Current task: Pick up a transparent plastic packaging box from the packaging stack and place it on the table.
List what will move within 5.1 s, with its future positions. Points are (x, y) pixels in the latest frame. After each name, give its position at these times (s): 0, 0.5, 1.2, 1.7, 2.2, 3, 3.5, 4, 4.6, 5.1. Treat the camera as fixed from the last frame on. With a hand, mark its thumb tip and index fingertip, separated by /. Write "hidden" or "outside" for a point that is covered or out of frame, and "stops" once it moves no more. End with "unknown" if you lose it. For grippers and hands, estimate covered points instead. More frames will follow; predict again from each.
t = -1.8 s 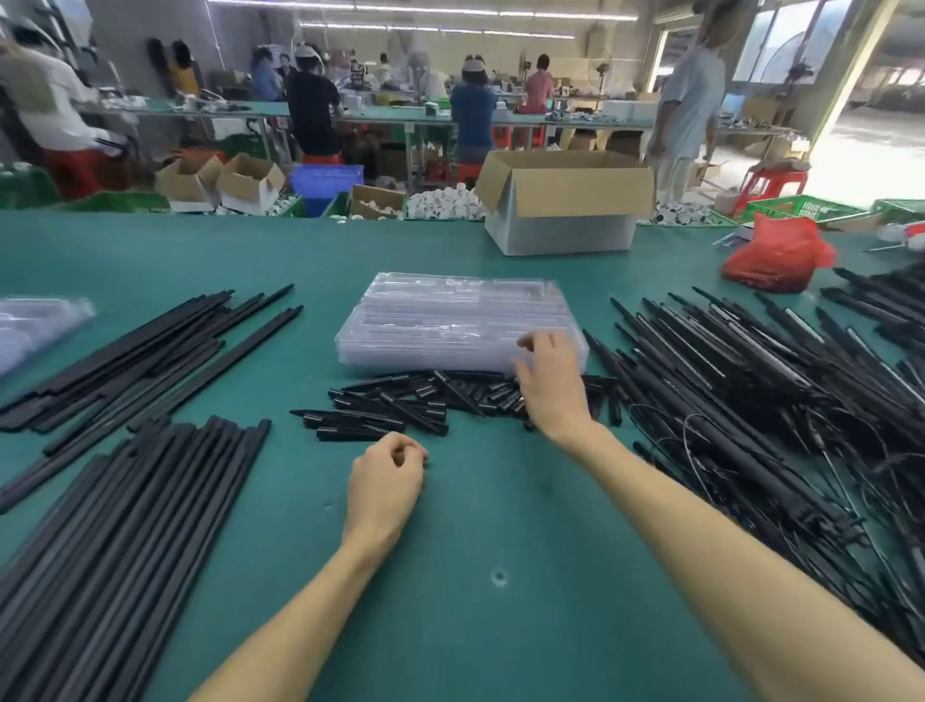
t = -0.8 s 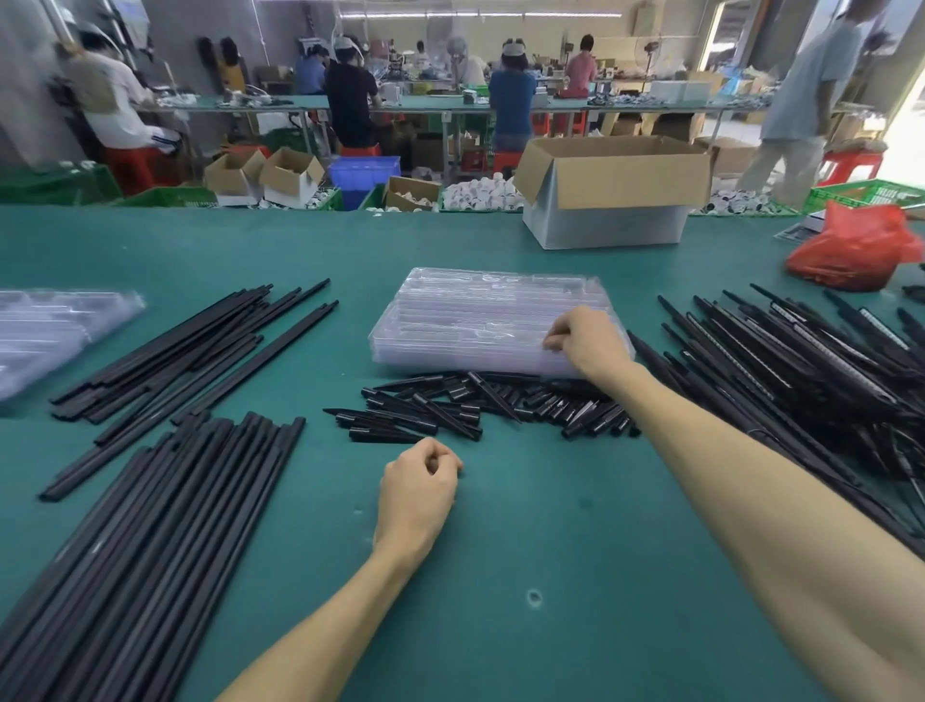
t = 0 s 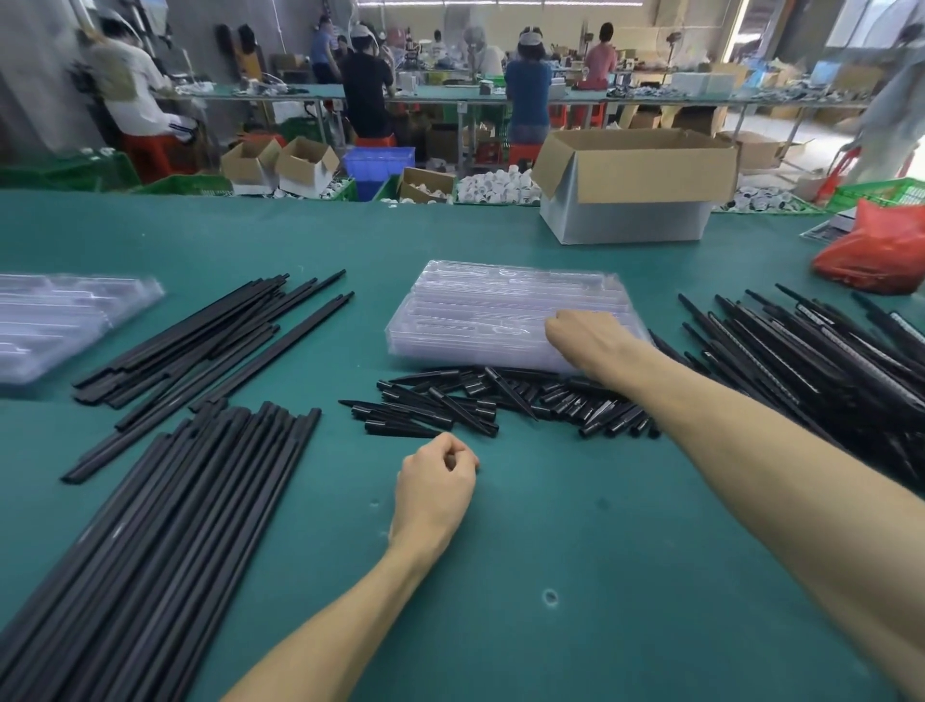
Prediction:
clear plastic packaging tray: (516, 300) (511, 299) (511, 301) (513, 302) (513, 301) (514, 300) (521, 297) (529, 287) (591, 554) (525, 622)
left hand: (462, 458)/(476, 469) (461, 457)/(472, 469) (463, 457)/(473, 469) (462, 457)/(472, 470) (462, 456)/(473, 468) (461, 455)/(472, 467) (459, 456)/(470, 467) (461, 459)/(471, 468) (409, 458)/(437, 461) (316, 521)/(326, 487)
right hand: (595, 335)/(576, 343) (581, 328)/(565, 328) (579, 335)/(565, 341) (577, 332)/(568, 338) (583, 323)/(568, 330) (570, 306)/(565, 298) (567, 306)/(548, 309) (591, 315)/(559, 291) (735, 695)/(661, 562) outside/(569, 673)

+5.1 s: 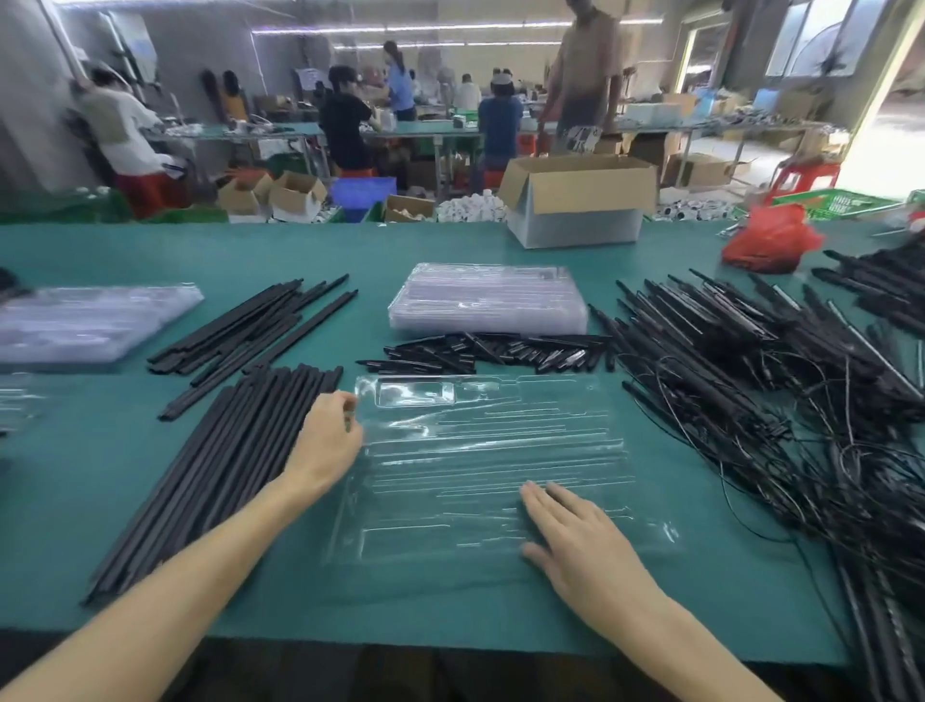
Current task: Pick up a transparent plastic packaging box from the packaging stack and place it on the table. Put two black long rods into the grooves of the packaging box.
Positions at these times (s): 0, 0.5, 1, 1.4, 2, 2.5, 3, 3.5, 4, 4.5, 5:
clear plastic packaging tray: (494, 466) (493, 472) (497, 447) (496, 448) (496, 446) (496, 447) (495, 446) (497, 450) (497, 450) (501, 449) (489, 451)
long black rod: hidden hidden (277, 519) (284, 524) (317, 481) (485, 413) (490, 429) (499, 434) (504, 439) (503, 441) (489, 441)
left hand: (352, 423)/(356, 404) (309, 430)/(299, 415) (313, 433)/(302, 419) (329, 424)/(313, 435) (341, 389)/(325, 409) (397, 394)/(397, 387) (417, 411)/(421, 416) (420, 426)/(403, 426) (434, 436)/(434, 429) (429, 439)/(432, 434) (439, 444)/(436, 439)
right hand: (518, 553)/(521, 484) (534, 506)/(522, 480) (536, 480)/(524, 459) (539, 478)/(525, 459) (539, 477)/(525, 458) (534, 476)/(531, 452) (538, 477)/(550, 436) (539, 475)/(540, 446) (540, 474)/(539, 446) (539, 476)/(539, 448) (535, 432)/(533, 418)

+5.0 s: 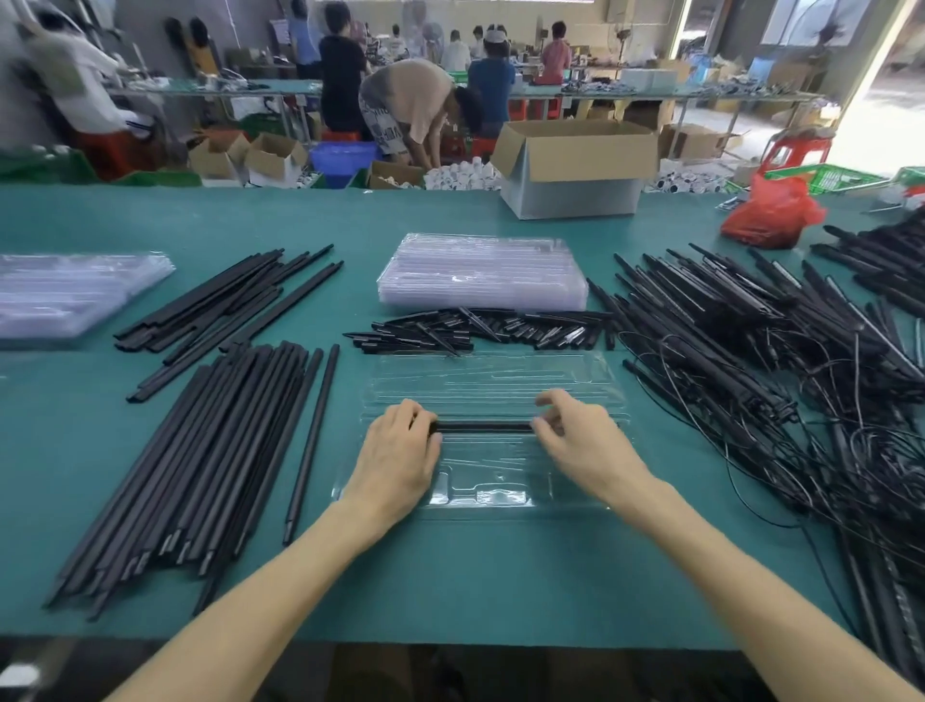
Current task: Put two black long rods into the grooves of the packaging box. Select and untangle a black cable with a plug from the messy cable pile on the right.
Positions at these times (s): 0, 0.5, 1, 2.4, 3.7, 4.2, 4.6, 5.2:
clear plastic packaging tray: (488, 437) (480, 435) (485, 438) (495, 438) (487, 431) (513, 423) (508, 423) (499, 432)
long black rod: (488, 427) (470, 413) (477, 419) (509, 432) (533, 417) (557, 399) (551, 396) (539, 415)
short black pointed stake: hidden (476, 323) (501, 335) (536, 456) (565, 462) stops
black light bars with cable: hidden hidden hidden hidden (893, 281) (893, 281) (851, 278) (883, 221)
left hand: (436, 430)/(433, 424) (428, 432)/(429, 421) (427, 433)/(430, 419) (423, 436)/(428, 426) (557, 419)/(541, 378) (565, 416)/(548, 381) (565, 418)/(546, 384) (556, 420)/(539, 385)
right hand: (538, 418)/(535, 403) (471, 353)/(482, 335) (514, 327)/(505, 324) (562, 449)/(554, 445) (599, 440)/(584, 428) (744, 302)/(778, 295) (778, 291)/(783, 305) (811, 229)/(812, 242)

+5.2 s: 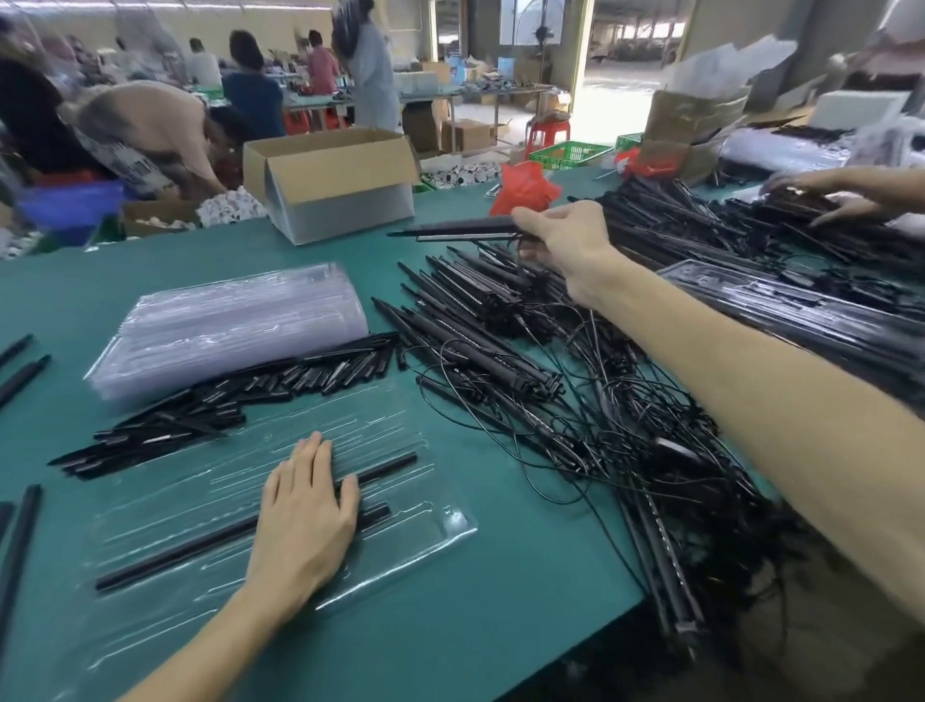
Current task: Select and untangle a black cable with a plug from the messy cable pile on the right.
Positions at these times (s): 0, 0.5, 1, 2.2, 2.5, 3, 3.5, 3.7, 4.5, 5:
long black rod: (260, 522) (256, 526) (263, 528) (289, 541) stops
black light bars with cable: (491, 229) (515, 295) (539, 270) (313, 554) (361, 567) (456, 560) (460, 554) (450, 581) (505, 584) (505, 582)
left hand: (347, 476)/(325, 439) (349, 475)/(326, 440) (352, 474)/(330, 440) (287, 444)/(312, 457) (354, 474)/(344, 505) (423, 503)/(406, 489) (426, 485)/(405, 448) (513, 465)/(506, 457) (557, 443)/(559, 445) (560, 435)/(577, 425)
right hand: (512, 219)/(520, 230) (526, 266)/(532, 275) (500, 215)/(498, 225) (538, 490)/(518, 473) (515, 500)/(484, 482) (530, 515)/(496, 463) (609, 470)/(602, 449) (623, 445)/(618, 442) (618, 454)/(616, 451) (617, 459)/(604, 441)

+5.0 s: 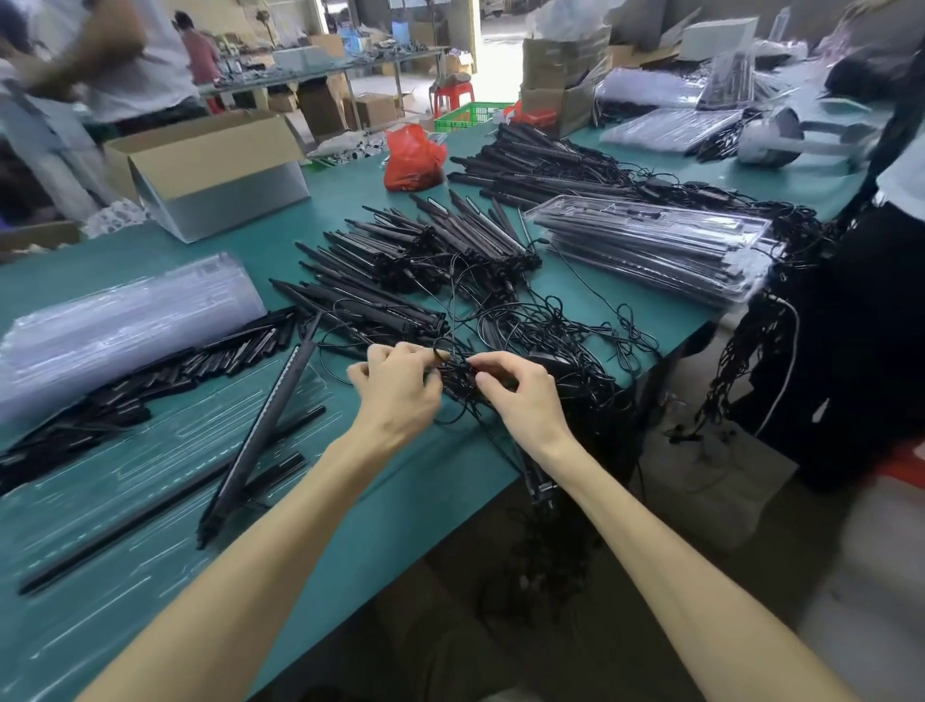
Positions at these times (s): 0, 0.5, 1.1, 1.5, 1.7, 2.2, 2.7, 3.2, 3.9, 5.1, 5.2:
left hand: (432, 364)/(449, 354) (442, 394)/(453, 362) (438, 392)/(451, 367) (428, 366)/(437, 359) (422, 369)/(433, 366) (447, 373)/(455, 360) (442, 380)/(449, 380) (432, 354)/(429, 359) (438, 355)/(426, 352) (539, 343)/(551, 345) (540, 332)/(553, 333)
right hand: (481, 374)/(468, 361) (490, 368)/(477, 359) (471, 391)/(464, 368) (476, 393)/(474, 354) (498, 381)/(494, 360) (508, 369)/(494, 364) (491, 384)/(483, 371) (559, 361)/(563, 346) (575, 372)/(570, 369) (620, 380)/(608, 358) (626, 374)/(617, 352)

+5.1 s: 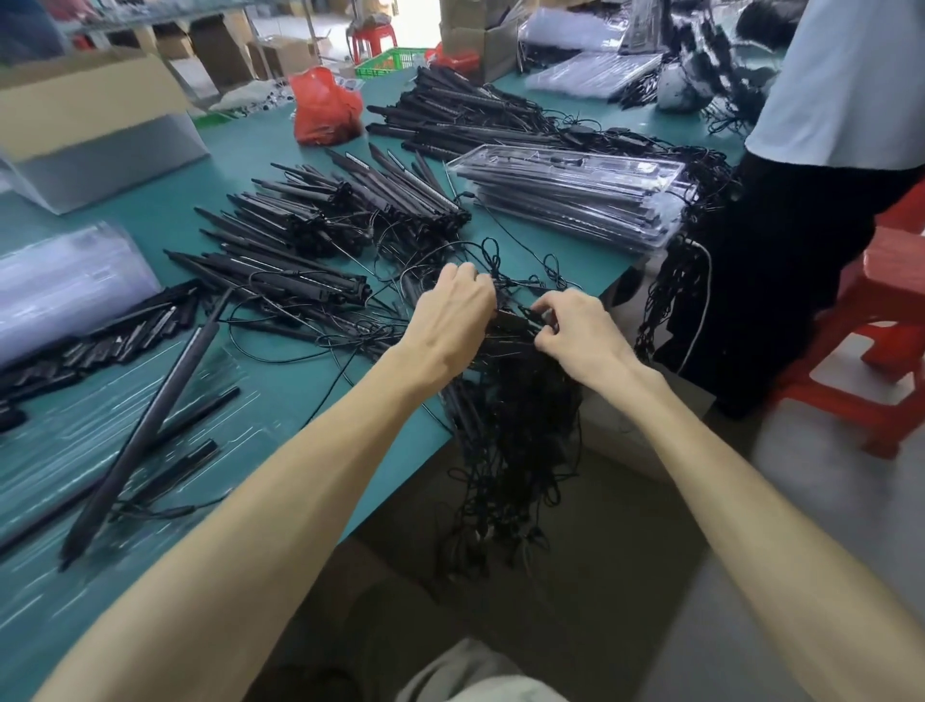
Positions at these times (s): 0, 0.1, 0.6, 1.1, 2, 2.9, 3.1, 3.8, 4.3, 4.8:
black light bars with cable: (147, 430) (147, 429) (170, 401) (157, 425) (163, 404) (143, 428) (152, 429) (161, 406) (156, 418) (155, 419)
left hand: (464, 297)/(477, 299) (463, 286)/(477, 286) (325, 266)/(358, 269) (231, 274)/(257, 285) (333, 324)/(336, 325) (72, 243)/(99, 258) (93, 320)/(121, 326) (314, 332)/(314, 317) (337, 337)/(346, 338) (347, 330)/(347, 326)
right hand: (548, 329)/(536, 308) (553, 322)/(544, 302) (491, 327)/(486, 295) (381, 258)/(362, 253) (466, 353)/(453, 313) (450, 300)/(449, 276) (464, 303)/(464, 283) (409, 361)/(420, 289) (382, 320)/(380, 292) (377, 332)/(374, 311)

